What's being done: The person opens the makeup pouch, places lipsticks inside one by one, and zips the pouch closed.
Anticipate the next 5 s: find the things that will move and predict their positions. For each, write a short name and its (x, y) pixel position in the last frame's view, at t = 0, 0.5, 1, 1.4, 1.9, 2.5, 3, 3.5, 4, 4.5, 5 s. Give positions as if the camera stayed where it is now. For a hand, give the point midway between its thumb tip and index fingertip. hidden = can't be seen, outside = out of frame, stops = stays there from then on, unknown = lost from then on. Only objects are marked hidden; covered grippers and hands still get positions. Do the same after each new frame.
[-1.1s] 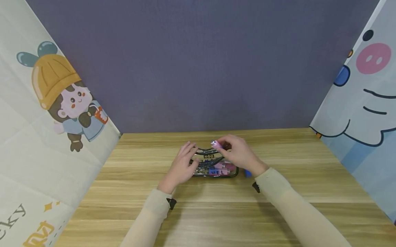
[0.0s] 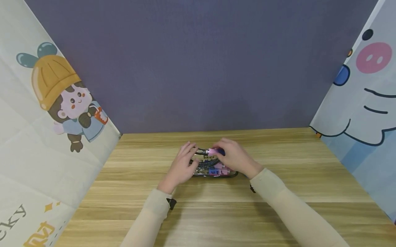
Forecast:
pink and blue lipstick: (215, 152) (216, 160) stops
pink and blue lipstick: (247, 171) (247, 171) (247, 171) (247, 171) (247, 171) (247, 171) (247, 171) (247, 168) (247, 167) (246, 164) (247, 162)
right hand: (215, 152) (217, 150) (222, 148) (227, 145) (237, 144) (245, 147) (247, 155) (248, 161) (249, 167) (249, 166) (247, 163)

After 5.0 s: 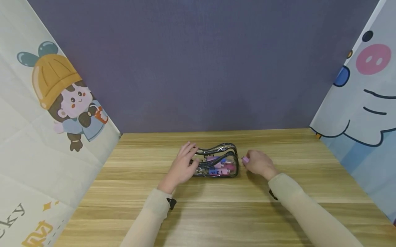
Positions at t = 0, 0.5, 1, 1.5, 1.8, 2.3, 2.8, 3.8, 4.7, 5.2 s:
pink and blue lipstick: (247, 162) (246, 159) (246, 156) (244, 150) (242, 146) (240, 142) (235, 141) (224, 144) (220, 148) (217, 150)
right hand: (247, 163) (247, 160) (247, 153) (246, 148) (244, 145) (241, 140) (237, 138) (225, 143) (218, 148) (216, 151)

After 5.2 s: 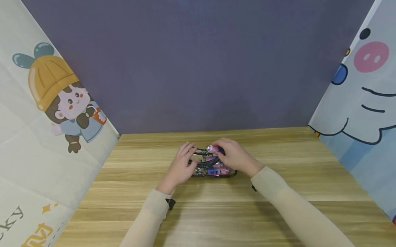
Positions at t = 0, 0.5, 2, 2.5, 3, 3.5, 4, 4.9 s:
right hand: (215, 151) (213, 152) (226, 145) (234, 144) (237, 149) (240, 155) (239, 161) (238, 166)

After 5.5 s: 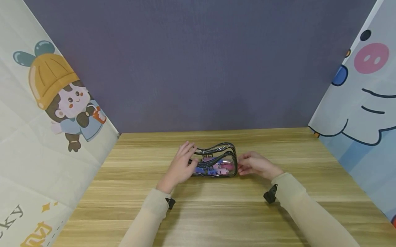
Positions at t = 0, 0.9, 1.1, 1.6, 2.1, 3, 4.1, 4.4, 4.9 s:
right hand: (239, 165) (241, 160) (241, 159) (240, 156) (238, 154) (237, 152) (232, 149) stops

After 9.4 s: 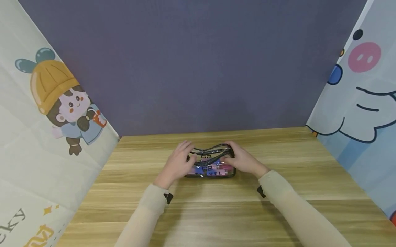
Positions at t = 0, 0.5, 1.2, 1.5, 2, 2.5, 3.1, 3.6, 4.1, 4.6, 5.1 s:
left hand: (197, 150) (210, 150) (226, 149) (227, 150) (226, 150) (221, 150) (215, 152) (212, 153) (219, 151) (211, 151) (215, 151)
right hand: (223, 151) (223, 151) (223, 150) (224, 150) (225, 150) (224, 152) (226, 154) (226, 154) (227, 155) (230, 156) (227, 152)

